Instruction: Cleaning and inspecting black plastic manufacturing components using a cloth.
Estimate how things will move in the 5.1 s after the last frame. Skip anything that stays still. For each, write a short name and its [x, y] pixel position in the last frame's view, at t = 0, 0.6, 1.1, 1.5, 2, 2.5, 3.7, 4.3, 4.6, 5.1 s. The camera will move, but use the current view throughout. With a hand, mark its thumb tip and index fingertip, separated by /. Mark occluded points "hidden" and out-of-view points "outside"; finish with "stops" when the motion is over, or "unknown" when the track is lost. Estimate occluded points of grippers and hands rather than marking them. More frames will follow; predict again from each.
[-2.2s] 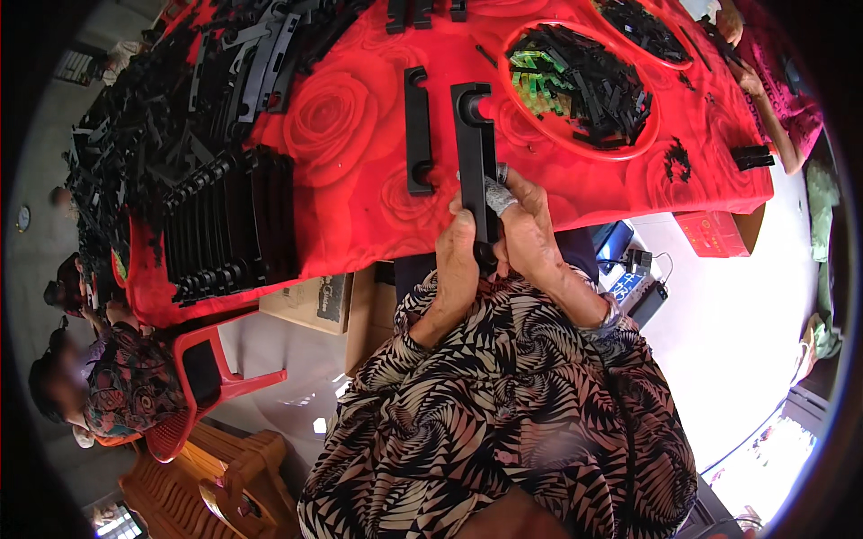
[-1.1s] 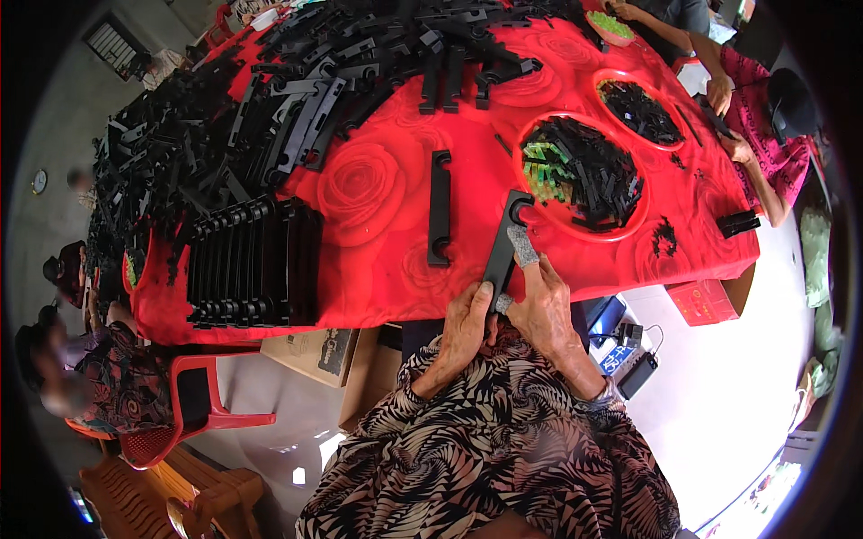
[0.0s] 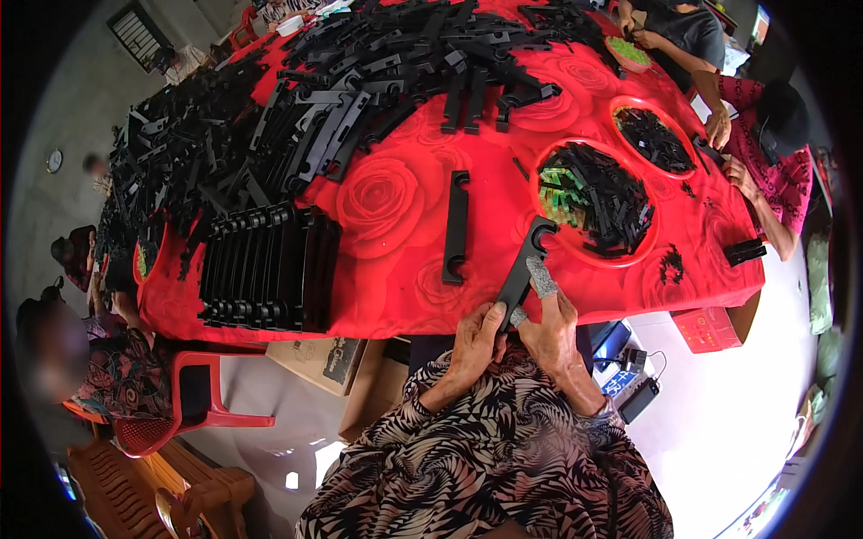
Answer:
long black notched plastic bar: [522, 274] [522, 275] [503, 277] [527, 289] [423, 358] [405, 385] hidden hidden hidden hidden
left hand: [502, 304]/[507, 325] [500, 303]/[504, 327] [476, 291]/[502, 326] [517, 342]/[519, 308] [421, 379]/[408, 358] [404, 391]/[408, 399] [413, 408]/[409, 402] [409, 386]/[408, 397] [451, 308]/[452, 306] [477, 228]/[440, 203]
right hand: [521, 309]/[535, 265] [521, 310]/[534, 263] [512, 321]/[520, 277] [559, 294]/[553, 279] [551, 292]/[546, 286] [543, 294]/[538, 280] [544, 297]/[540, 280] [548, 311]/[526, 277] [529, 303]/[518, 281] [519, 304]/[519, 284]

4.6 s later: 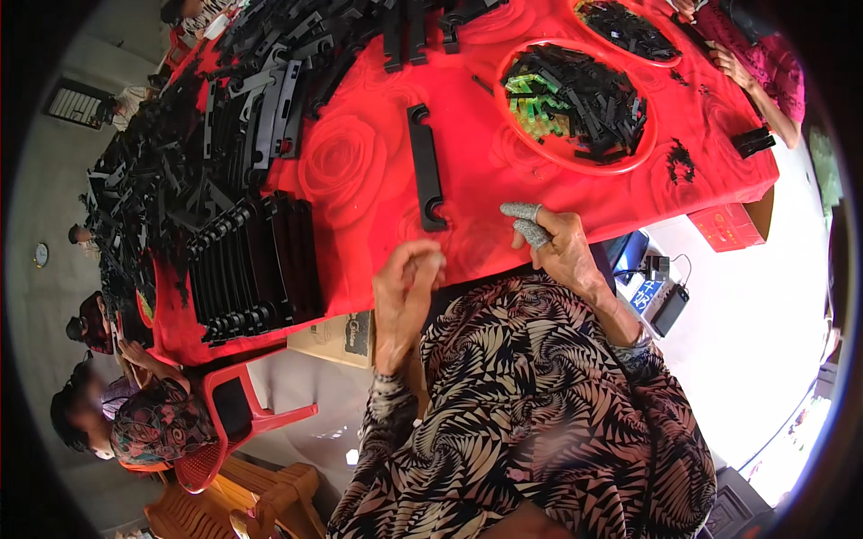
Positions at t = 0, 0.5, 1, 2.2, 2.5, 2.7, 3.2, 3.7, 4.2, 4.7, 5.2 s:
long black notched plastic bar: [426, 166] [425, 158] [427, 168] [454, 200] [459, 200] [455, 203] [455, 202] [463, 201] [472, 213] [478, 231] [483, 232]
small green plastic piece: hidden hidden hidden hidden hidden hidden hidden [526, 166] [485, 226] [489, 242] hidden
left hand: [440, 257]/[442, 254] [449, 161]/[403, 145] [427, 166]/[429, 157] [430, 189]/[462, 177] [435, 194]/[464, 181] [431, 194]/[461, 182] [431, 192]/[462, 181] [439, 201]/[463, 184] [455, 214]/[470, 215] [464, 234]/[480, 232] [470, 241]/[484, 251]
right hand: [528, 231]/[509, 208] [516, 235]/[511, 212] [522, 236]/[513, 213] [576, 191]/[577, 158] [603, 141]/[604, 108] [574, 132]/[558, 112] [558, 123]/[539, 110] [536, 155]/[536, 126] [498, 217]/[494, 200] [506, 229]/[500, 215] [512, 240]/[513, 227]

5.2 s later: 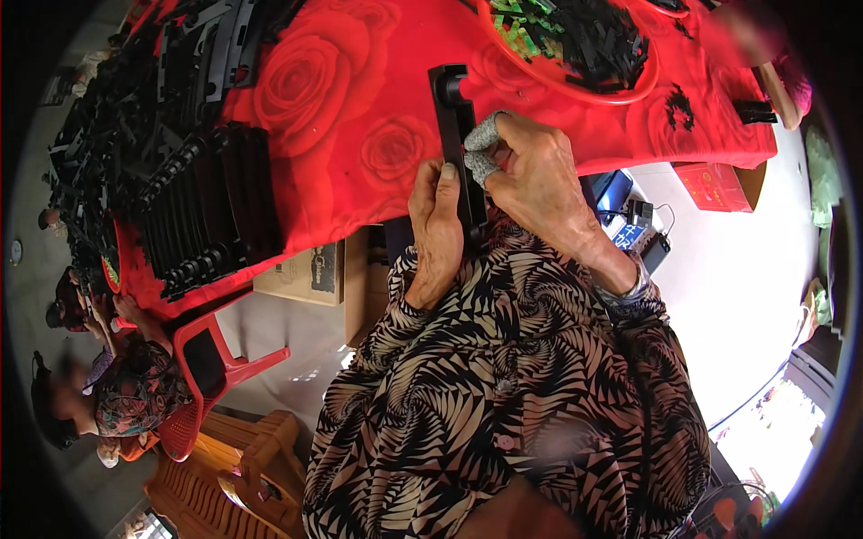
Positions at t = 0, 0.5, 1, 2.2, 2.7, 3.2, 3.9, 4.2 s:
long black notched plastic bar: [458, 155] [457, 156] [461, 154] [478, 166] [477, 140] [488, 134] [444, 150] [446, 149]
small green plastic piece: hidden hidden hidden hidden hidden [480, 154] [448, 152] [450, 150]
left hand: [444, 164]/[459, 175] [445, 167]/[459, 179] [444, 161]/[462, 171] [462, 182]/[460, 162] [461, 158]/[449, 151] [469, 141]/[480, 160] [415, 133]/[462, 140] [419, 135]/[463, 139]
right hand: [492, 163]/[494, 148] [500, 186]/[482, 157] [490, 205]/[478, 173] [514, 179]/[509, 159] [528, 128]/[515, 82] [508, 92]/[510, 61] [560, 28]/[554, 7] [542, 21]/[551, 15]

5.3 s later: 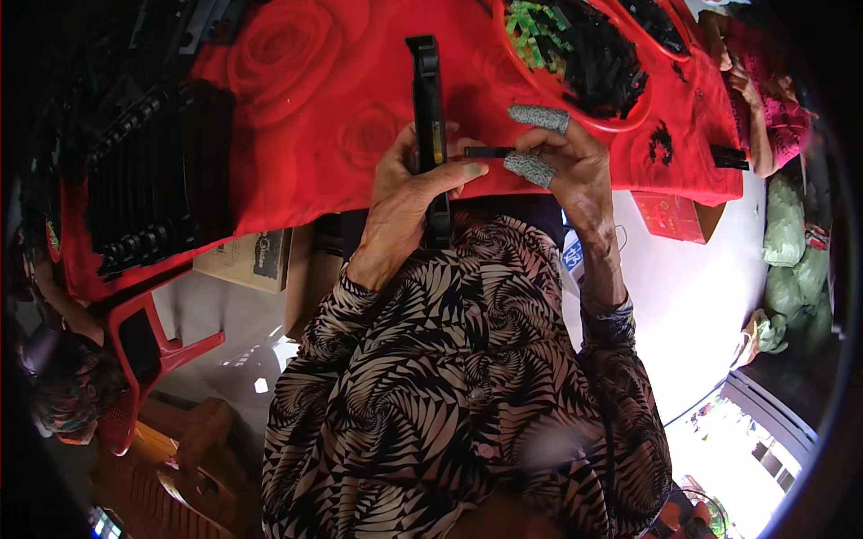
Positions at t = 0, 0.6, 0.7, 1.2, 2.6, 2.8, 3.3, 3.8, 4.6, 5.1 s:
long black notched plastic bar: [431, 139] [410, 147] [412, 147] [420, 149] [426, 221] stops
small black plastic strip: [489, 152] [475, 168] [476, 168] [476, 168] [445, 217] [441, 224] [435, 226] [435, 228] [443, 218] [431, 224]
left hand: [477, 166]/[452, 133] [467, 175]/[434, 135] [467, 175]/[434, 135] [468, 174]/[438, 141] [404, 227]/[429, 223] [404, 226]/[429, 226] stops
right hand: [511, 164]/[515, 115] [494, 184]/[512, 121] [494, 182]/[511, 122] [489, 178]/[507, 127] [493, 197]/[455, 166] [495, 205]/[456, 181] [478, 208]/[445, 173] [472, 218]/[447, 176] [484, 204]/[458, 150] [484, 213]/[442, 161]

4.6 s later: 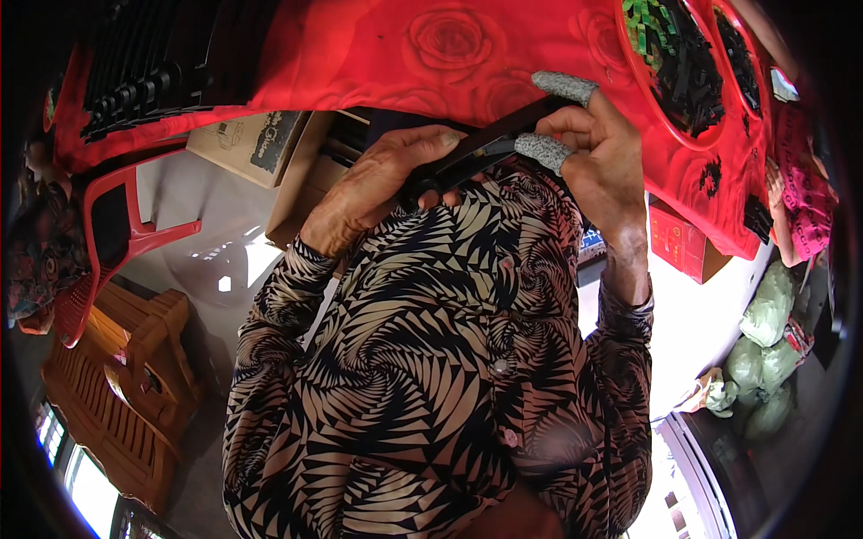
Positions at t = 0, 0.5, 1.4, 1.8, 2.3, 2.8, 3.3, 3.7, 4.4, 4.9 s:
long black notched plastic bar: [483, 147] [481, 142] [494, 129] [496, 128] [490, 122] [488, 122] [478, 124] [491, 125] [530, 134] [516, 126]
left hand: [453, 133]/[476, 146] [455, 134]/[474, 147] [462, 161]/[457, 136] [455, 153]/[455, 136] [452, 150]/[452, 135] [451, 144]/[456, 129] [444, 140]/[452, 129] [457, 144]/[464, 134] [485, 154]/[471, 172] [486, 144]/[490, 143]
right hand: [547, 151]/[542, 86] [547, 159]/[522, 89] [505, 156]/[518, 91] [496, 151]/[511, 95] [485, 158]/[502, 94] [488, 157]/[503, 97] [475, 146]/[494, 94] [492, 147]/[525, 101] [595, 64]/[564, 46] [557, 65]/[537, 28]

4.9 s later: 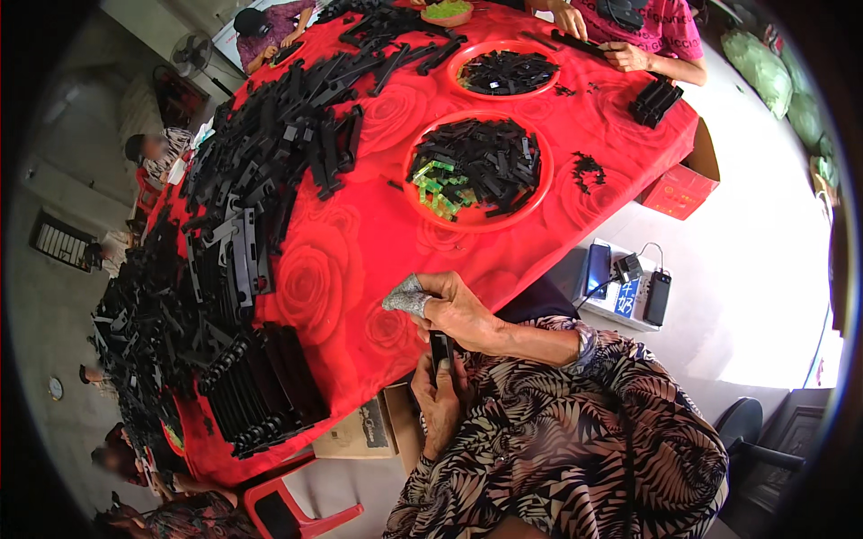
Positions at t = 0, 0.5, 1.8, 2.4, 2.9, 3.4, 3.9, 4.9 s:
long black notched plastic bar: [440, 341] [436, 342] [436, 356] [449, 334] [448, 303] [426, 316] [427, 336] [424, 347]
left hand: [445, 358]/[451, 352] [437, 351]/[448, 356] [444, 359]/[453, 365] [453, 342]/[443, 330] [438, 347]/[411, 327] [413, 347]/[385, 329] [409, 359]/[384, 326] [340, 319]/[376, 324]
right hand: [413, 305]/[388, 304] [414, 304]/[389, 305] [414, 327]/[389, 323] [425, 293]/[408, 291] [490, 204]/[469, 209] [453, 277]/[443, 260] [475, 329]/[446, 315] [454, 353]/[437, 347]

